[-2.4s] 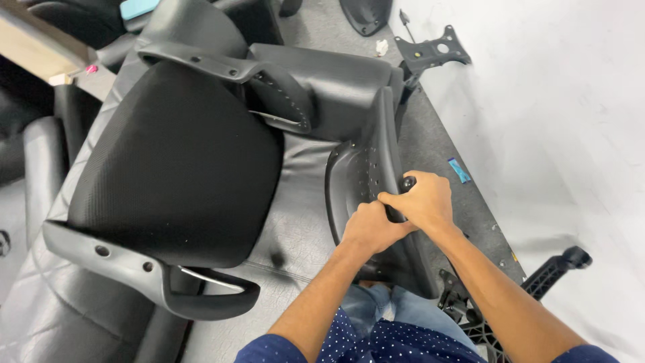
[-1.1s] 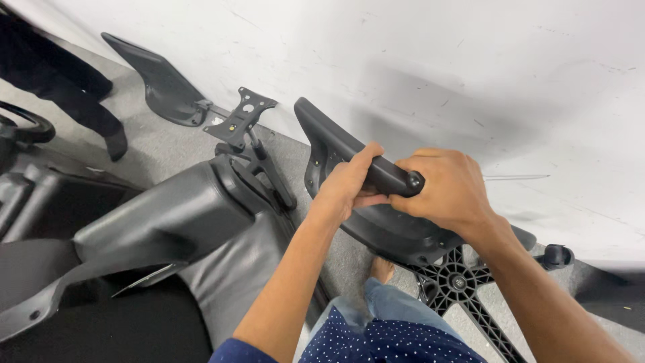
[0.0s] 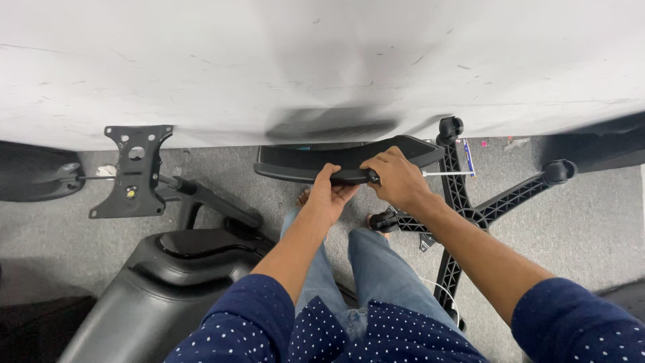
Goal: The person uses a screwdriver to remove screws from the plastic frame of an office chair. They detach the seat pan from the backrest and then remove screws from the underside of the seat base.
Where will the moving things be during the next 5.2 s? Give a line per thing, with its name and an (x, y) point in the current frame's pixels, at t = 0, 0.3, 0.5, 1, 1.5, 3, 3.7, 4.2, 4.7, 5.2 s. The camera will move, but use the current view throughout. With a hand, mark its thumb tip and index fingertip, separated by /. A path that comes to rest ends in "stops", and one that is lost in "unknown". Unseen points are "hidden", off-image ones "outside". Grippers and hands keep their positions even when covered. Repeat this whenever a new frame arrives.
black plastic chair backrest: (338, 161) (345, 159) (345, 161) (334, 147) (298, 155) (298, 155) (298, 155) hidden hidden hidden
black-handled screwdriver: (403, 175) (400, 162) (398, 164) (386, 168) (361, 172) outside outside outside outside outside
left hand: (336, 166)/(342, 171) (337, 156)/(344, 167) (337, 154)/(344, 164) (334, 144)/(337, 146) (320, 153)/(324, 157) outside outside outside outside outside
right hand: (370, 184)/(363, 167) (373, 174)/(364, 156) (372, 173)/(364, 154) (366, 169)/(357, 153) (349, 179)/(353, 167) outside outside outside outside outside

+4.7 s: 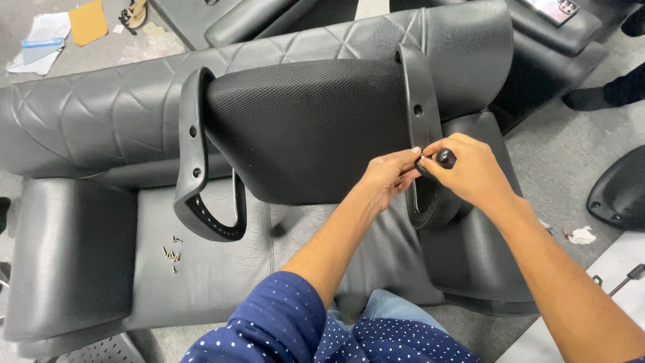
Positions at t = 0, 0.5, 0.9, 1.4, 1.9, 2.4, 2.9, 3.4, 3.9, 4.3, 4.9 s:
black-handled screwdriver: (447, 160) (450, 159) (480, 189) (449, 148) (431, 126) (434, 120) (456, 112) (458, 124) (410, 185) (288, 172) (230, 158)
small bunch of metal screws: hidden (422, 153) (426, 147) (430, 140) (409, 118) (408, 114) (409, 113) (411, 111) hidden hidden hidden
left hand: (417, 150)/(419, 156) (414, 147)/(418, 157) (402, 131)/(415, 156) (401, 123)/(413, 133) (401, 118)/(410, 126) (400, 113)/(406, 128) (397, 111)/(407, 124) (395, 112)/(407, 123) (354, 145)/(374, 143) (247, 164)/(262, 156) (199, 167)/(226, 172)
right hand: (423, 162)/(429, 152) (422, 160)/(428, 146) (424, 158)/(432, 148) (434, 146)/(433, 132) (413, 123)/(415, 105) (412, 118)/(410, 107) (410, 120)/(410, 108) (411, 118)/(413, 106) (353, 170)/(351, 160) (268, 179)/(269, 162) (214, 165)/(209, 151)

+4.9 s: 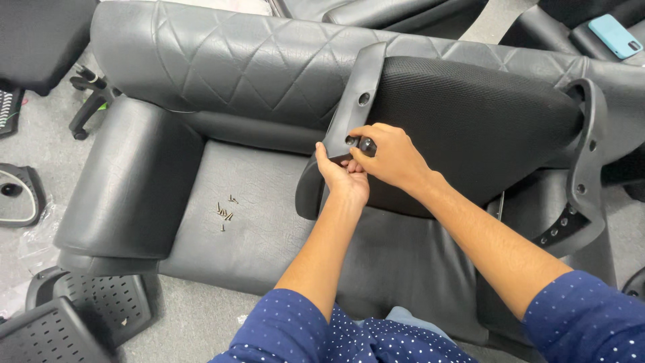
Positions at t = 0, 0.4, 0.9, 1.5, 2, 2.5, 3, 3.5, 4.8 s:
black-handled screwdriver: (370, 148) (370, 150) (402, 156) (404, 153) (412, 156) (390, 162) (389, 163) (389, 163) (426, 280)
small bunch of metal screws: hidden hidden hidden hidden hidden (382, 113) (390, 111) (388, 111) (399, 247)
left hand: (315, 145)/(339, 159) (315, 145)/(341, 162) (319, 143)/(345, 156) (318, 145)/(340, 162) (354, 142)/(360, 167) (374, 114)/(367, 108) (369, 106)/(369, 105) (367, 107)/(363, 103) (366, 257)/(362, 261)
right hand: (353, 150)/(352, 135) (353, 151)/(351, 137) (352, 140)/(355, 137) (351, 143)/(358, 138) (385, 113)/(385, 113) (386, 113)/(382, 118) (390, 111)/(387, 115) (390, 111)/(387, 115) (401, 249)/(401, 253)

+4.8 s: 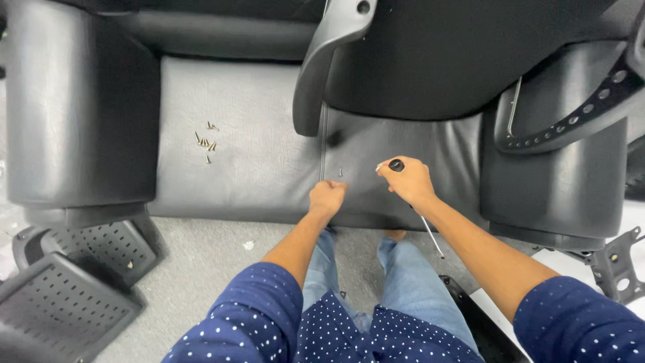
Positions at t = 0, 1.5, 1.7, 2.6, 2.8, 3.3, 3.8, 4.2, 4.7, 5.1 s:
black-handled screwdriver: (413, 197) (291, 177) (279, 174) (320, 164) (369, 150) (474, 151) (526, 148) (552, 222) (537, 163) (509, 193)
black chair seat with armrests: (448, 50) (448, 50) (448, 50) (493, 33) (491, 50) (455, 55) (452, 81) (428, 134) (398, 166) (389, 189)
small bunch of metal screws: (379, 167) (253, 164) (232, 159) (238, 174) stops
left hand: (344, 184)/(340, 189) (251, 161)/(256, 162) (229, 157)/(233, 156) (317, 69)/(325, 75) (361, 32)/(353, 35) (350, 33)/(332, 47) (331, 36)/(323, 86) (343, 98)/(333, 130) (319, 158)/(327, 174) (323, 192)/(322, 213)
right hand: (381, 168)/(381, 172) (260, 169)/(261, 167) (251, 164)/(253, 161) (302, 159)/(311, 164) (350, 125)/(359, 131) (459, 103)/(470, 101) (540, 75)/(540, 90) (519, 155)/(513, 179) (508, 169)/(535, 178) (480, 209)/(509, 216)

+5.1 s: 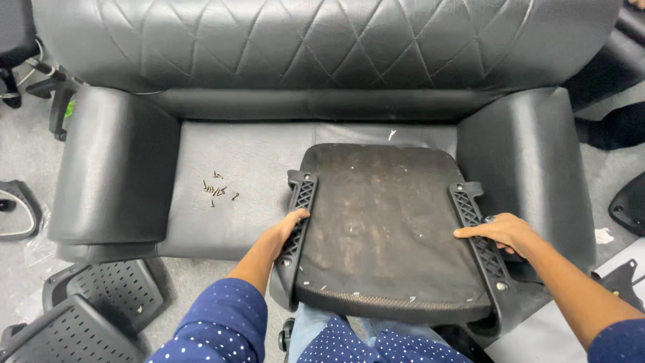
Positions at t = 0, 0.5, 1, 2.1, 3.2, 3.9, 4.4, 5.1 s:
black-handled screwdriver: (491, 221) (491, 222) (488, 263) (488, 244) (491, 224) (423, 232) (418, 224) (406, 231)
black chair seat with armrests: (388, 224) (387, 223) (368, 208) (360, 201) (378, 196) (358, 218) (352, 222) (366, 221)
left hand: (309, 213)/(310, 234) (308, 227)/(288, 245) (309, 233)/(278, 236) (313, 233)/(277, 224) (346, 270)/(323, 282) (414, 269)/(407, 274) (418, 261)/(414, 269) (410, 248)/(404, 265)
right hand: (462, 236)/(493, 244) (466, 238)/(483, 236) (458, 229)/(462, 229) (463, 206)/(468, 209) (452, 217)/(462, 218) (393, 218)/(404, 222) (392, 205)/(404, 216) (383, 214)/(390, 219)

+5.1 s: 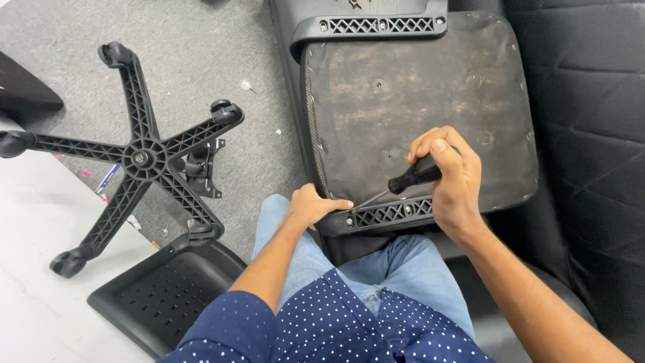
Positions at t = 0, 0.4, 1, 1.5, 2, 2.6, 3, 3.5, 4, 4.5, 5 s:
black-handled screwdriver: (408, 179) (405, 171) (403, 182) (399, 181) (400, 177) (389, 181) (386, 180) (389, 175) (379, 184) (376, 183) (381, 177)
black chair seat with armrests: (415, 121) (405, 133) (407, 137) (408, 140) (412, 136) stops
left hand: (349, 204)/(320, 201) (353, 202)/(324, 190) (345, 190)/(320, 197) (345, 186)/(321, 191) (343, 182)/(312, 177) (340, 181)/(318, 181) (335, 183)/(320, 185) (333, 180)/(316, 180) (332, 179)/(316, 184) (332, 178)/(316, 179) (341, 189)/(309, 173)
right hand: (438, 140)/(422, 156) (433, 135)/(426, 142) (438, 121)/(416, 139) (436, 120)/(413, 140) (434, 115)/(415, 136) (405, 125)/(398, 138) (402, 133)/(393, 147) (408, 116)/(402, 126) (372, 156)/(370, 167) (372, 157)/(368, 166) (391, 127)/(386, 139)

